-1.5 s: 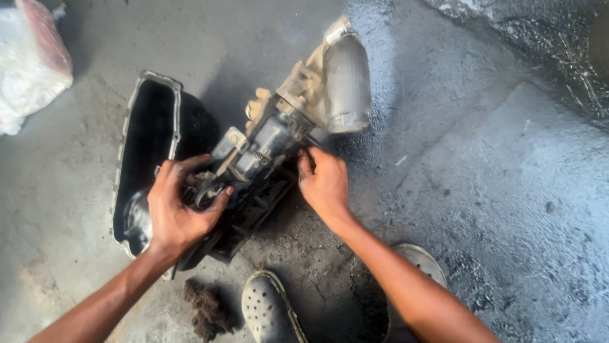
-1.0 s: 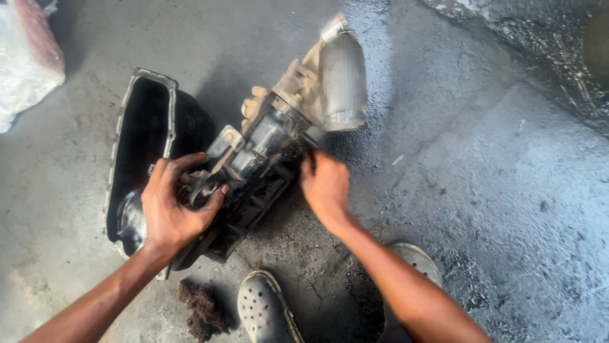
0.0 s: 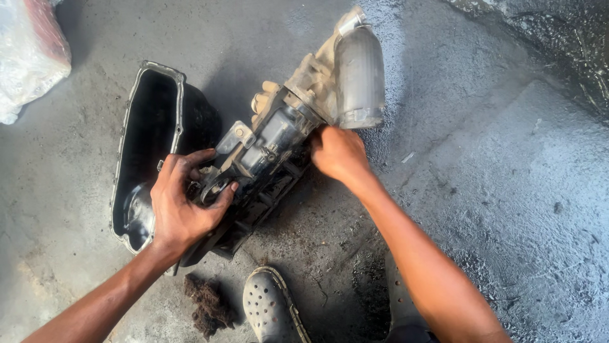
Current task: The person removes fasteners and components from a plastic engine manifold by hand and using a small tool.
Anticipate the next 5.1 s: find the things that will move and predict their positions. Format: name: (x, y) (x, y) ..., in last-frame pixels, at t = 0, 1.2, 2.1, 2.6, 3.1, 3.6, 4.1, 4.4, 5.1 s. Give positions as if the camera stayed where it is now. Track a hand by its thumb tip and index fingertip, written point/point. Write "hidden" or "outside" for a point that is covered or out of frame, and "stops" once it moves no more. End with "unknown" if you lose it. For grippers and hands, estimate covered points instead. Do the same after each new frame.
black and tan engine manifold with gray hose: (271, 147) (261, 145) (260, 145) (265, 145) (265, 144) (263, 145) (255, 143) (259, 138) (269, 147)
small flat metal tool: hidden (336, 161) (317, 143) hidden hidden hidden hidden hidden hidden
left hand: (232, 188)/(209, 153) (219, 183)/(197, 149) (220, 185)/(200, 150) (225, 186)/(204, 151) (225, 184)/(203, 148) (223, 183)/(203, 149) (216, 187)/(196, 155) (220, 187)/(198, 156) (220, 191)/(200, 157)
right hand: (324, 153)/(323, 147) (338, 146)/(333, 150) (329, 152)/(324, 151) (324, 157)/(319, 151) (324, 161)/(320, 147) (353, 135)/(348, 133) (338, 131)/(322, 123) (330, 130)/(318, 119) (335, 135)/(330, 130)

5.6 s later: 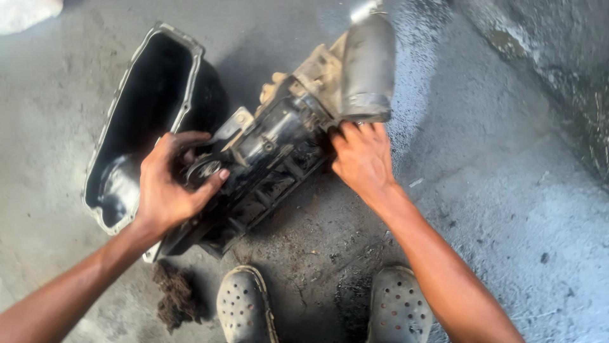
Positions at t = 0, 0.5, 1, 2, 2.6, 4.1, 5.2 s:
black and tan engine manifold with gray hose: (271, 137) (268, 146) (268, 142) (271, 143) (271, 143) (277, 150) (281, 155)
left hand: (223, 176)/(203, 138) (224, 179)/(206, 144) (224, 176)/(205, 140) (224, 179)/(206, 142) (224, 179)/(207, 141) (228, 179)/(213, 140) (229, 180)/(219, 137)
right hand: (339, 154)/(336, 137) (340, 158)/(340, 145) (334, 152)/(332, 147) (332, 144)/(331, 137) (345, 143)/(336, 128) (355, 153)/(351, 149) (363, 163)/(357, 160)

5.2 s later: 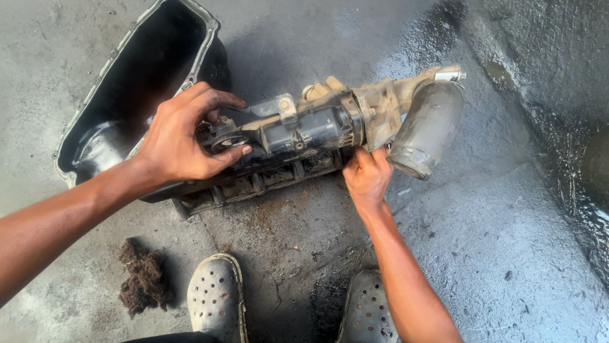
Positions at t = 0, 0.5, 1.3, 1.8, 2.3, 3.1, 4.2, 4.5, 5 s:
black and tan engine manifold with gray hose: (299, 135) (301, 138) (295, 137) (280, 130) (260, 117) (265, 120) (267, 123) (264, 120) (261, 116)
small flat metal tool: hidden hidden (346, 178) (345, 178) (349, 169) (347, 163) hidden hidden (316, 189)
left hand: (240, 152)/(236, 104) (241, 155)/(239, 107) (240, 151)/(236, 104) (244, 145)/(237, 103) (245, 142)/(229, 102) (250, 155)/(235, 108) (253, 153)/(239, 110) (247, 152)/(234, 106) (246, 146)/(228, 102)
right hand: (362, 159)/(357, 154) (362, 163)/(359, 162) (359, 185)/(353, 175) (340, 176)/(350, 170) (341, 163)/(350, 161) (338, 165)/(346, 158) (324, 170)/(330, 166) (325, 164)/(329, 157) (314, 160)/(323, 162)

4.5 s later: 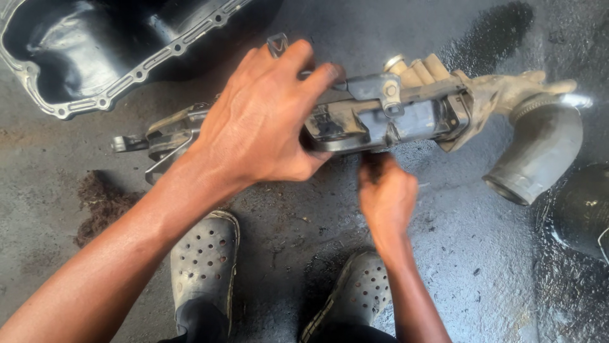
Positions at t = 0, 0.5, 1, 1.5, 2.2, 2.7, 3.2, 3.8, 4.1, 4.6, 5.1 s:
black and tan engine manifold with gray hose: (376, 118) (380, 114) (380, 111) (382, 109) (372, 103) (380, 105) (377, 96) (360, 97) (356, 98) (356, 109) (357, 110)
small flat metal tool: hidden (345, 187) (339, 173) (336, 180) (333, 166) (338, 166) (343, 166) (363, 172) (374, 175) (392, 181) hidden
left hand: (319, 146)/(328, 71) (328, 140)/(332, 65) (325, 142)/(327, 67) (333, 141)/(332, 62) (330, 134)/(321, 55) (334, 132)/(325, 55) (329, 118)/(323, 39) (326, 98)/(314, 23) (323, 101)/(311, 32) (327, 121)/(314, 41) (325, 119)/(315, 47)
right hand: (366, 163)/(370, 155) (353, 153)/(358, 157) (353, 147)/(355, 147) (346, 151)/(354, 151) (344, 149)/(352, 148) (343, 140)/(358, 131) (349, 144)/(359, 127) (364, 136)/(361, 127) (352, 155)/(342, 140) (383, 157)/(382, 151) (370, 152)/(367, 142)

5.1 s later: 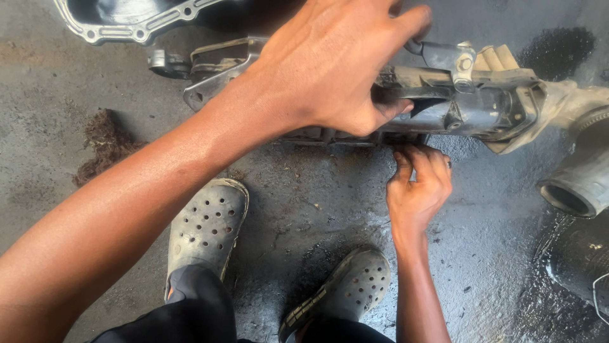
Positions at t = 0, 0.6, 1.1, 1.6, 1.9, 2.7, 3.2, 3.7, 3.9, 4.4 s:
black and tan engine manifold with gray hose: (430, 101) (432, 101) (434, 99) (433, 103) (433, 102) (425, 99) (428, 90) (415, 83) (405, 82) (401, 85)
left hand: (391, 105)/(408, 27) (394, 103)/(411, 24) (398, 104)/(418, 29) (393, 108)/(403, 33) (396, 107)/(416, 21) (391, 107)/(409, 25) (394, 109)/(410, 18) (371, 116)/(392, 54) (354, 125)/(388, 50) (366, 126)/(386, 39)
right hand: (404, 155)/(404, 144) (399, 151)/(402, 140) (399, 151)/(401, 139) (400, 152)/(403, 142) (399, 151)/(400, 141) (391, 157)/(384, 134) (411, 191)/(411, 179) (395, 188)/(404, 187) (366, 176)/(374, 179) (370, 172)/(375, 181)

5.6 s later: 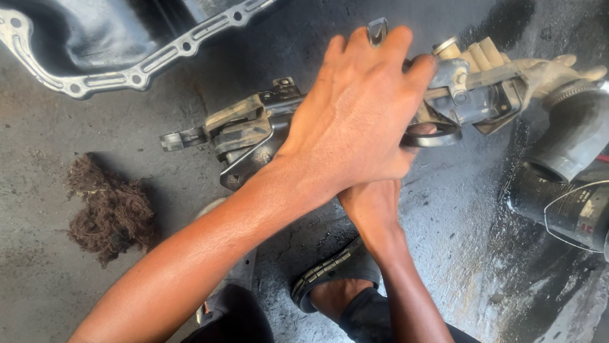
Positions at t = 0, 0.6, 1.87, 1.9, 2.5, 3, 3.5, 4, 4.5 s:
left hand: (400, 139)/(412, 71) (411, 125)/(423, 43) (412, 113)/(422, 33) (416, 112)/(425, 31) (414, 115)/(424, 33) (404, 117)/(417, 37) (414, 115)/(430, 29) (404, 116)/(418, 29) (400, 121)/(419, 31)
right hand: (351, 159)/(372, 133) (381, 163)/(381, 153) (370, 148)/(370, 150) (369, 148)/(369, 149) (371, 155)/(372, 156) (372, 162)/(373, 159) (373, 158)/(367, 151) (378, 156)/(376, 156) (394, 148)/(394, 145)

